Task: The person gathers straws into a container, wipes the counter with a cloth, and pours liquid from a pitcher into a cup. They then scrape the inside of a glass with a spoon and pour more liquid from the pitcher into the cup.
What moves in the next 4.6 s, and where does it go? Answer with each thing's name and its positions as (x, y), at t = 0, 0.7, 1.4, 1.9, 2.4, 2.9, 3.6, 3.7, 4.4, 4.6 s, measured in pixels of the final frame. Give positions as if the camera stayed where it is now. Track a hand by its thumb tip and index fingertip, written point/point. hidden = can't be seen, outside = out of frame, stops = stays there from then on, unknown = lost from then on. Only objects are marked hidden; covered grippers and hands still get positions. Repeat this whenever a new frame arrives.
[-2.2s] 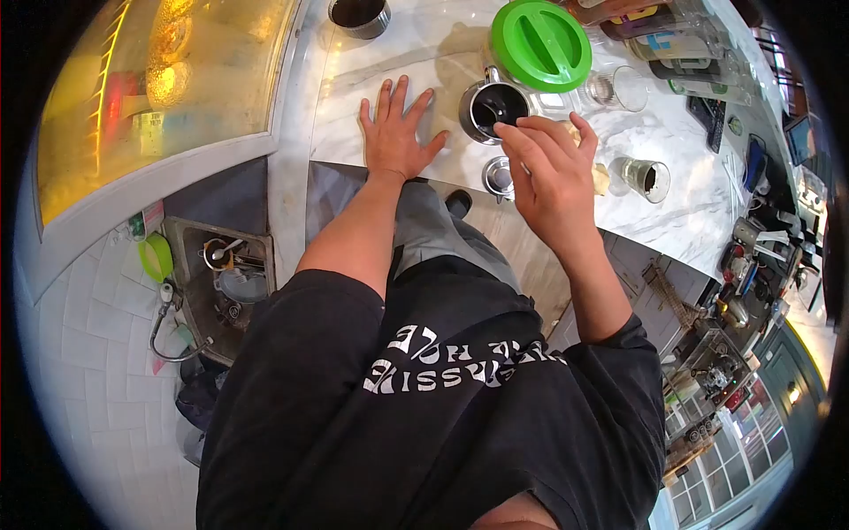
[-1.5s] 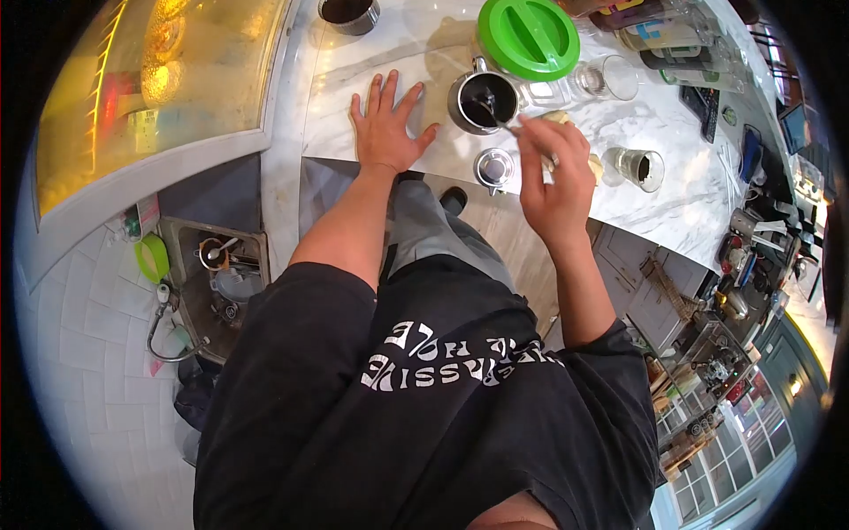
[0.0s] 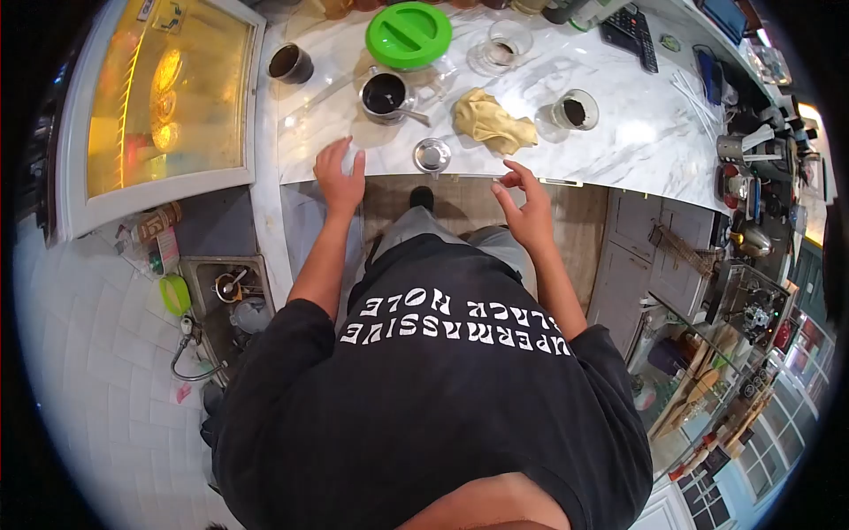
paper-wrapped straw: hidden hidden (695, 102) (695, 102) (703, 109) (708, 109) (760, 124) (761, 129) (750, 138) (746, 137)
paper-wrapped straw: hidden hidden (704, 123) (704, 123) (703, 133) (727, 156) (783, 183) (779, 180) (762, 163) (761, 162)
left hand: (361, 153)/(350, 139) (583, 227)/(584, 214) (675, 179)/(679, 167) (695, 120)/(697, 108) (688, 102)/(689, 96) (696, 109)/(697, 103) (761, 144)/(760, 138) (762, 147)/(760, 142) (746, 150)/(745, 144) (742, 152)/(741, 143)
right hand: (495, 189)/(506, 162) (640, 261)/(645, 248) (695, 224)/(695, 220) (708, 146)/(712, 141) (707, 153)/(705, 147) (737, 176)/(734, 173) (791, 198)/(791, 196) (787, 192)/(788, 190) (768, 165)/(768, 164) (767, 164)/(767, 163)

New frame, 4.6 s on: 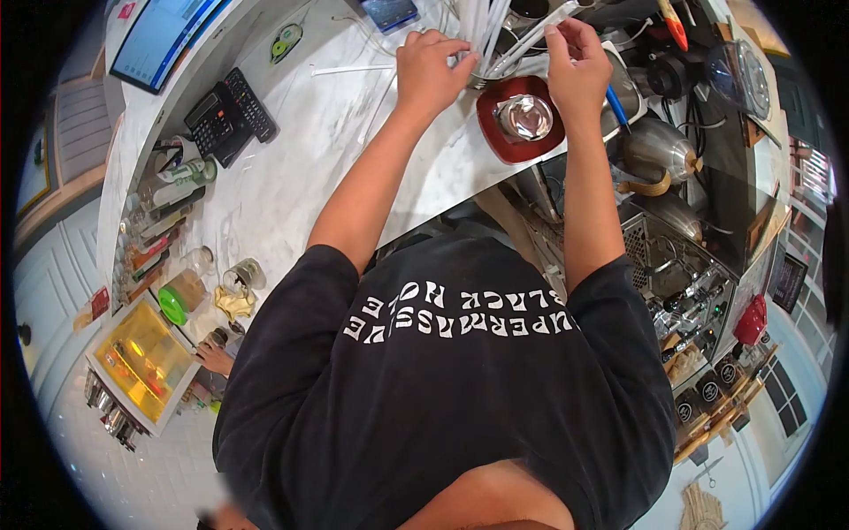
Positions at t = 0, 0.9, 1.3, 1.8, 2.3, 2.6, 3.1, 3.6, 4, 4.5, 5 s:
perforated metal straw holder: (486, 69) (486, 69) (486, 69) (486, 69) (486, 69) (486, 69) (486, 69) (486, 69) (486, 69) (475, 70) (423, 116)
paper-wrapped straw: (385, 93) (378, 87) (329, 106) (315, 97) (373, 29) (447, 20) (450, 23) (453, 26) hidden hidden hidden
paper-wrapped straw: (367, 68) (367, 68) (359, 73) (404, 106) (556, 103) (561, 71) (550, 52) (521, 52) (524, 41) hidden hidden
left hand: (476, 61)/(466, 45) (371, 108)/(366, 103) (349, 134)/(341, 131) (354, 117)/(347, 115) (427, 55)/(420, 47) (467, 45)/(454, 39) (468, 53)/(455, 43) (466, 46)/(457, 36) (457, 34)/(447, 26) (454, 35)/(438, 30) (395, 88)/(376, 94)
right hand: (549, 28)/(558, 22) (445, 114)/(451, 98) (421, 91)/(418, 69) (451, 147)/(451, 110) (637, 112)/(681, 89) (634, 75)/(672, 52) (617, 31)/outside (554, 36)/(562, 0) (550, 33)/(570, 11) (523, 52)/(528, 46) (453, 94)/(461, 86)

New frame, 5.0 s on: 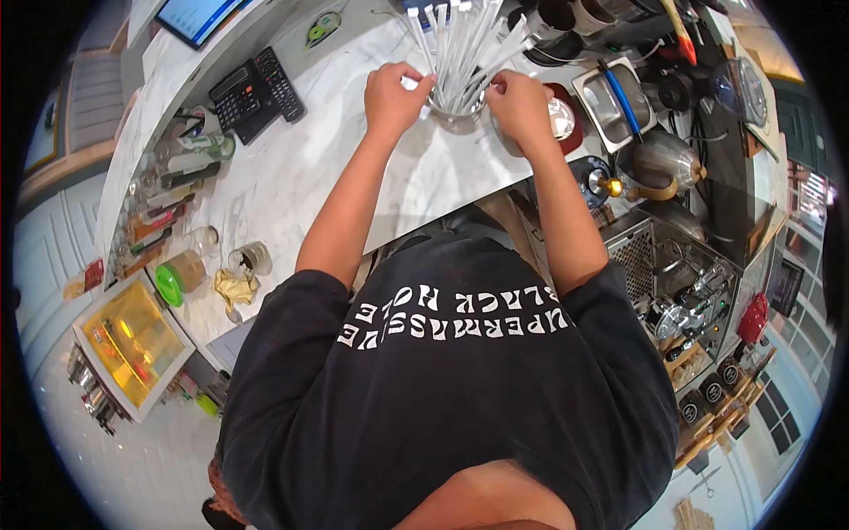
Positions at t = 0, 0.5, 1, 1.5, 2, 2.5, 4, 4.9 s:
perforated metal straw holder: (456, 109) (422, 165) stops
left hand: (433, 79)/(413, 83) (383, 143)/(376, 138) (392, 130)/(391, 121) (389, 151)/(382, 134) (403, 148)/(398, 143) (400, 154)/(394, 150) (388, 146)/(372, 128) (389, 141)/(371, 122)
right hand: (487, 90)/(493, 85) (445, 147)/(459, 133) (426, 135)/(429, 122) (435, 137)/(445, 131) (437, 134)/(445, 123) (435, 153)/(444, 147) (405, 81)/(415, 72) (448, 58)/(453, 58)

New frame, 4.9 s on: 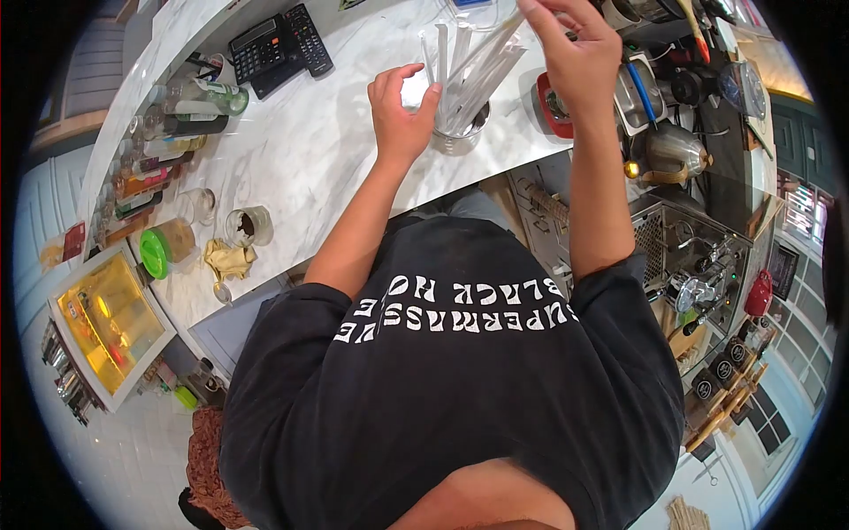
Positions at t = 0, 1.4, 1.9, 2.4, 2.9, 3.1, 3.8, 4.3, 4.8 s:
perforated metal straw holder: (456, 129) (456, 129) (456, 129) (456, 129) (456, 129) (456, 129) (456, 129) (452, 129) (500, 63)
paper-wrapped straw: (488, 50) (420, 61) (433, 70) hidden hidden hidden hidden hidden hidden
left hand: (439, 90)/(422, 70) (411, 55)/(415, 52) (448, 82)/(438, 78) (444, 89)/(433, 67) (435, 92)/(433, 83) (435, 92)/(431, 82) (438, 92)/(433, 80) (412, 111)/(409, 104) (431, 100)/(426, 91)
right hand: (534, 9)/(538, 10) (531, 102)/(530, 97) (521, 101)/(518, 94) (490, 43)/(516, 10) (466, 28)/(457, 3) (469, 31)/outside (457, 57)/(455, 19) (477, 116)/(483, 105) (544, 43)/(551, 34)

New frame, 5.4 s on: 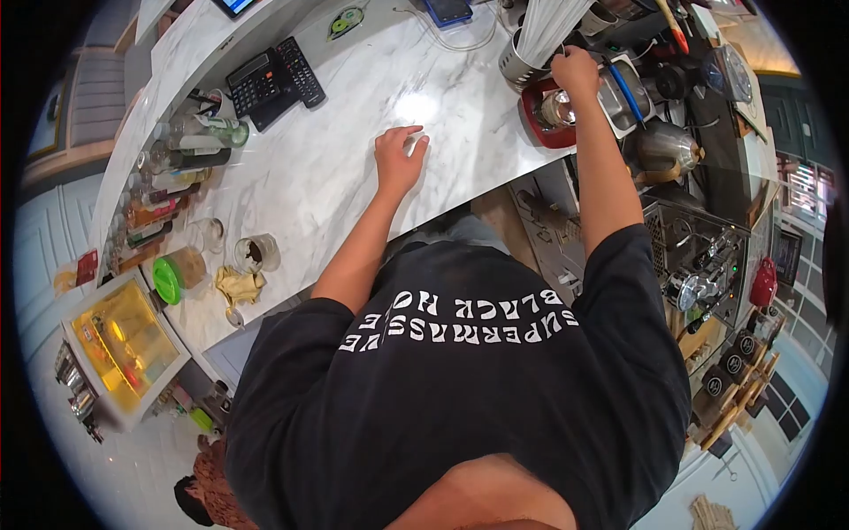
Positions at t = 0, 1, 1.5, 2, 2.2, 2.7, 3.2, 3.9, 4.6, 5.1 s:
yellow cloth: (239, 285) (239, 285) (239, 285) (239, 285) (239, 285) (232, 288) (337, 272) (447, 146) (459, 114) (419, 102)
left hand: (425, 141)/(420, 131) (375, 233)/(369, 222) (280, 273)/(278, 261) (214, 248)/(213, 234) (208, 248)/(207, 236) (201, 265)/(202, 254) (222, 326)/(216, 314) (331, 207)/(325, 194) (339, 197)/(329, 177) (338, 197)/(328, 177)
right hand: (557, 56)/(560, 51) (427, 148)/(431, 136) (349, 218)/(356, 208) (289, 302)/(288, 284) (272, 308)/(267, 294) (252, 300)/(233, 291) (349, 299)/(342, 280) (450, 163)/(440, 140) (459, 131)/(458, 108) (426, 118)/(418, 96)

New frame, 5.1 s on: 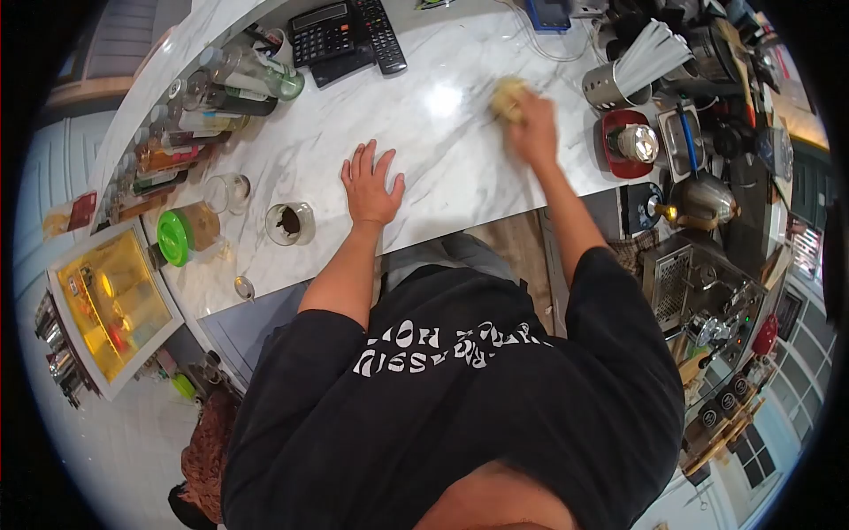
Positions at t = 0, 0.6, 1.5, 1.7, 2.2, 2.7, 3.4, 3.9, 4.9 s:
yellow cloth: (508, 99) (496, 43) (500, 49) (474, 114) (574, 156) (566, 194) (587, 144) (514, 132) (494, 110)
left hand: (399, 178)/(392, 153) (399, 178)/(391, 153) (399, 176)/(391, 152) (399, 176)/(393, 152) (400, 176)/(393, 152) (400, 177)/(392, 152) (399, 179)/(392, 152) (399, 176)/(392, 150) (403, 206)/(397, 190)
right hand: (513, 118)/(512, 94) (502, 61)/(498, 40) (508, 66)/(502, 45) (484, 131)/(469, 116) (570, 176)/(575, 157) (553, 211)/(565, 196) (571, 157)/(579, 141) (508, 156)/(506, 135) (501, 128)/(498, 107)

